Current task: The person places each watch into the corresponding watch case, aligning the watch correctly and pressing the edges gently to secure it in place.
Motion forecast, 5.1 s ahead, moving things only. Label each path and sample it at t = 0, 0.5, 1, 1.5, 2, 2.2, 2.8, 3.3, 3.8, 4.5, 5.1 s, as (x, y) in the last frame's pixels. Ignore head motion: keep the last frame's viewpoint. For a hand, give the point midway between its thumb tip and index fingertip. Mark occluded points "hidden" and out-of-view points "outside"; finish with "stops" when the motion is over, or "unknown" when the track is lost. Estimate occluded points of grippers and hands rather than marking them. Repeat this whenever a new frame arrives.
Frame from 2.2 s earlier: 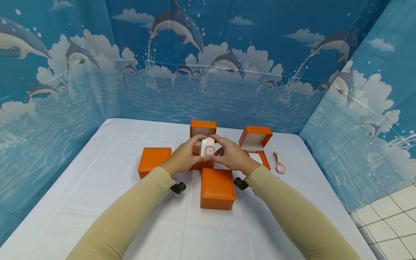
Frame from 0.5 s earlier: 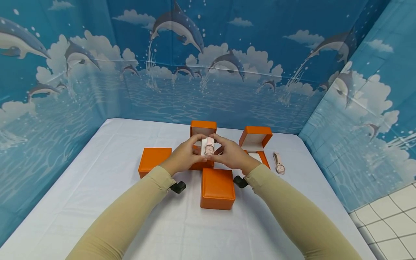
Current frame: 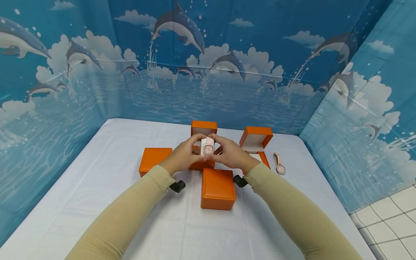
pink square-faced wristwatch: (209, 149) (205, 147) (203, 147) (202, 147) (203, 151) (204, 151) (204, 154) (203, 156) stops
white watch cushion: (207, 147) (204, 146) (202, 147) (201, 148) (201, 152) (202, 153) (203, 155) stops
left hand: (214, 148) (211, 145) (208, 146) (207, 146) (207, 150) (207, 151) (208, 154) (207, 156) stops
right hand: (213, 146) (214, 145) (211, 148) (211, 148) (211, 155) stops

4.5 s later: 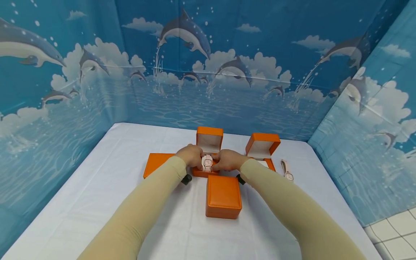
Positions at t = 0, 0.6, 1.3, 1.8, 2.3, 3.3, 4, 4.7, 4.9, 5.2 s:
left hand: (210, 163) (210, 163) (210, 163) (210, 163) (209, 164) (207, 128) (208, 130) (208, 133) (208, 134) (208, 138)
right hand: (217, 163) (216, 163) (216, 163) (216, 163) (216, 162) (226, 128) (225, 131) (225, 134) (225, 135) (224, 139)

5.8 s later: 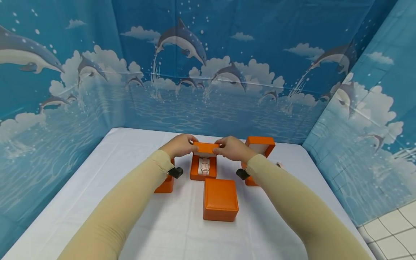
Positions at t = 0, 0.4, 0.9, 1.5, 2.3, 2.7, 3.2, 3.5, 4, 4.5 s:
pink square-faced wristwatch: (279, 165) (279, 165) (279, 165) (279, 165) (279, 165) (279, 165) (279, 165) (279, 165) (279, 165) (312, 181)
left hand: (206, 146) (205, 150) (204, 158) (203, 163) (203, 165) (203, 165) (207, 161) (231, 152) (260, 157) (266, 160)
right hand: (219, 148) (219, 152) (220, 161) (220, 165) (220, 164) (220, 164) (246, 158) (274, 157) (292, 178) (291, 180)

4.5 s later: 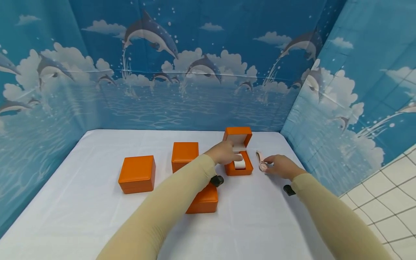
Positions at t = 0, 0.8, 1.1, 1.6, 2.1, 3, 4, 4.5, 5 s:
left hand: (244, 150) (244, 166) (243, 166) (241, 166) (241, 165) (241, 163) (243, 162) (242, 161) (243, 159)

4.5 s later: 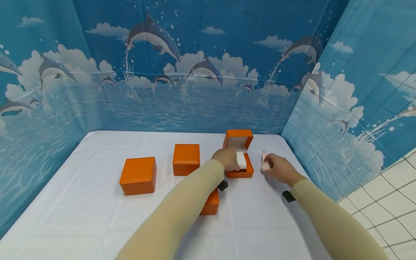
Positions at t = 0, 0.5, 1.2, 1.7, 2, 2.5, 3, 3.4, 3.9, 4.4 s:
pink square-faced wristwatch: (266, 165) (266, 161) (265, 155) (261, 154) (256, 154) (246, 152) (238, 153) (235, 153) (232, 153) (229, 152)
white watch cushion: (241, 160) (241, 159) (242, 154) (240, 150) (235, 150) (228, 150) (226, 154) (224, 154) (221, 153) (220, 151)
left hand: (243, 163) (244, 161) (248, 153) (245, 151) (241, 151) (233, 149) (231, 153) (229, 154) (226, 153) (224, 152)
right hand: (270, 167) (271, 163) (270, 158) (267, 156) (262, 156) (252, 154) (244, 153) (240, 154) (237, 153) (235, 152)

